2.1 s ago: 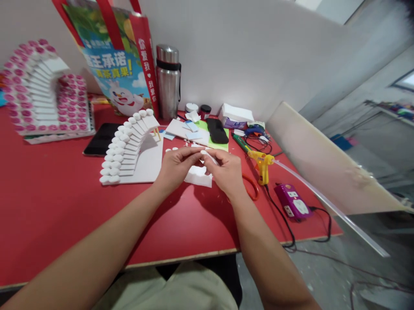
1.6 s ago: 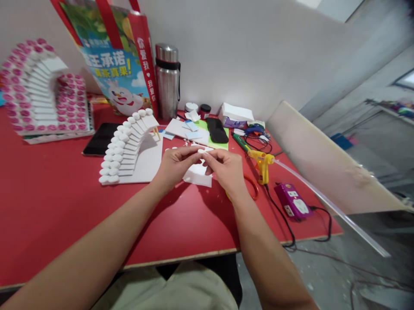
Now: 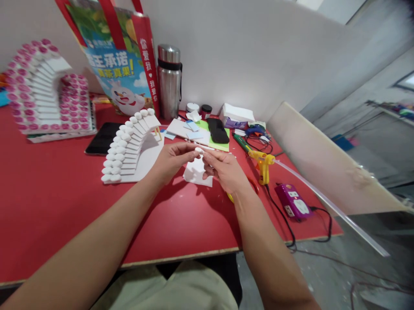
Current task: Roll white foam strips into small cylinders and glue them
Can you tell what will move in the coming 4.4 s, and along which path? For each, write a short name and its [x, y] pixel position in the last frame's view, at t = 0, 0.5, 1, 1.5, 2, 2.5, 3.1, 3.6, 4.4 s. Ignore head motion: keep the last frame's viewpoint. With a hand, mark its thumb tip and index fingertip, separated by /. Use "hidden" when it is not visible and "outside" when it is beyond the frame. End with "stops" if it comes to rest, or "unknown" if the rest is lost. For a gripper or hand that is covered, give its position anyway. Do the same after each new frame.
left hand: [202, 153]/[202, 149] [205, 154]/[203, 149] [204, 152]/[203, 149] [202, 154]/[203, 154] [203, 158]/[201, 153] [203, 158]/[204, 158] [200, 159]/[200, 162] [202, 158]/[207, 154] [202, 158]/[203, 154]
right hand: [202, 153]/[196, 154] [204, 154]/[202, 157] [204, 152]/[203, 158] [203, 155]/[197, 158] [203, 155]/[199, 162] [204, 158]/[201, 166] [200, 159]/[198, 163] [202, 154]/[202, 159] [208, 146]/[206, 157]

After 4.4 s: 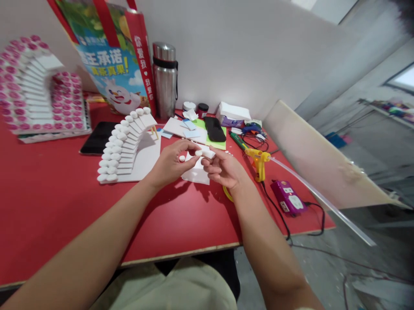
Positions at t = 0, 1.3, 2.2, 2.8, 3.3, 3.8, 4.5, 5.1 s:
right hand: [205, 145]/[203, 156] [201, 152]/[200, 152] [204, 156]/[199, 157] [207, 142]/[199, 148] [203, 152]/[200, 153] [199, 152]/[201, 160] stops

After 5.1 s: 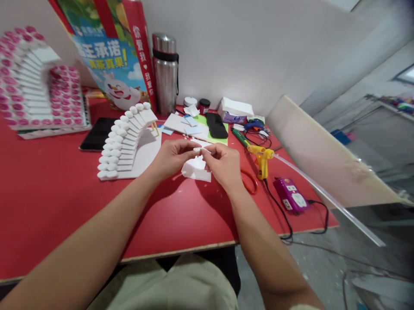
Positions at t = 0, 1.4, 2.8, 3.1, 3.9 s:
right hand: [201, 150]/[201, 155] [208, 137]/[204, 152] [207, 148]/[211, 149] [209, 145]/[210, 149] [199, 150]/[201, 155]

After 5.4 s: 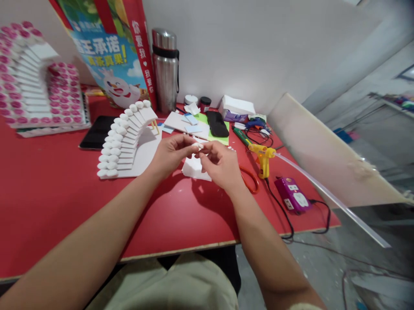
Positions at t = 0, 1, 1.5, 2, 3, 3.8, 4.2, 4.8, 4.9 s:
small white foam strip roll: [198, 146] [200, 149] [198, 149] [195, 150] [197, 148] [193, 145] [191, 141] [184, 136] [184, 137]
yellow hot glue gun: [263, 153] [263, 153] [263, 153] [263, 153] [263, 153] [263, 153] [268, 152] [225, 142] [227, 142]
left hand: [201, 148]/[198, 148] [205, 151]/[198, 150] [206, 154]/[198, 150] [205, 154]/[196, 151] [202, 151]/[200, 148] [199, 148]/[189, 145] [194, 145]/[191, 144] [184, 138]/[182, 138] [183, 139]/[182, 138]
right hand: [200, 155]/[198, 151] [202, 148]/[205, 150] [202, 148]/[202, 153] [201, 151]/[198, 154] [199, 150]/[201, 150] [257, 168]/[262, 170] [258, 158]/[260, 164] [216, 150]/[215, 152] [217, 152]/[215, 155]

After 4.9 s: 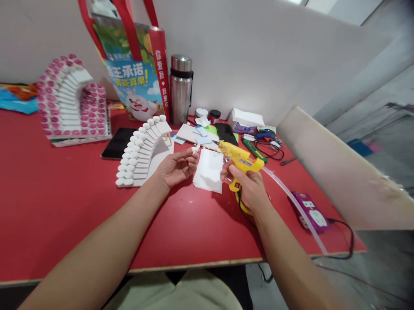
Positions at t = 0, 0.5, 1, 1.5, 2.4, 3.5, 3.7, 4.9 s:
small white foam strip roll: [195, 150] [199, 152] [199, 152] [199, 153] [201, 153] stops
yellow hot glue gun: [241, 159] [235, 164] [233, 164] [232, 165] [235, 165] [234, 166] [231, 167] [273, 169]
left hand: [195, 151]/[194, 151] [195, 153]/[196, 153] [197, 153]/[197, 153] [198, 154]/[198, 155] [202, 155]/[199, 155] [206, 155]/[200, 155] stops
right hand: [228, 167]/[225, 168] [223, 171]/[221, 179] [222, 172]/[220, 179] [221, 172]/[221, 182] [224, 171]/[225, 181] [223, 171]/[226, 183] [221, 172]/[226, 185] [262, 170]/[262, 171]

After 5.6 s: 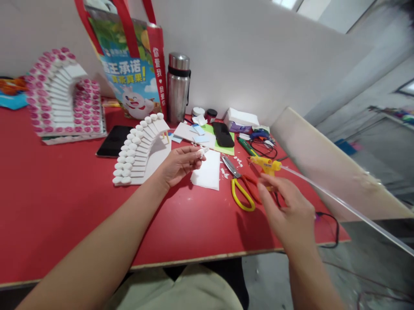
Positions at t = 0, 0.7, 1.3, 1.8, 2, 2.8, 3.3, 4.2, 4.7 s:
small white foam strip roll: [202, 152] [204, 159] [204, 162] [203, 161] [203, 161] [203, 160] [203, 160] [202, 161] [202, 157]
left hand: [204, 154]/[201, 154] [210, 164]/[206, 160] [211, 167]/[206, 163] [212, 165]/[206, 163] [211, 164]/[206, 163] [210, 164]/[203, 160] [209, 163]/[202, 160] [210, 166]/[203, 160] [207, 159]/[200, 157]
right hand: [260, 185]/[259, 175] [214, 154]/[210, 156] [210, 159]/[209, 160] [210, 161]/[207, 162] [210, 161]/[207, 163] [213, 159]/[207, 161] [213, 157]/[207, 160] [211, 160]/[205, 161] [213, 158]/[208, 156]

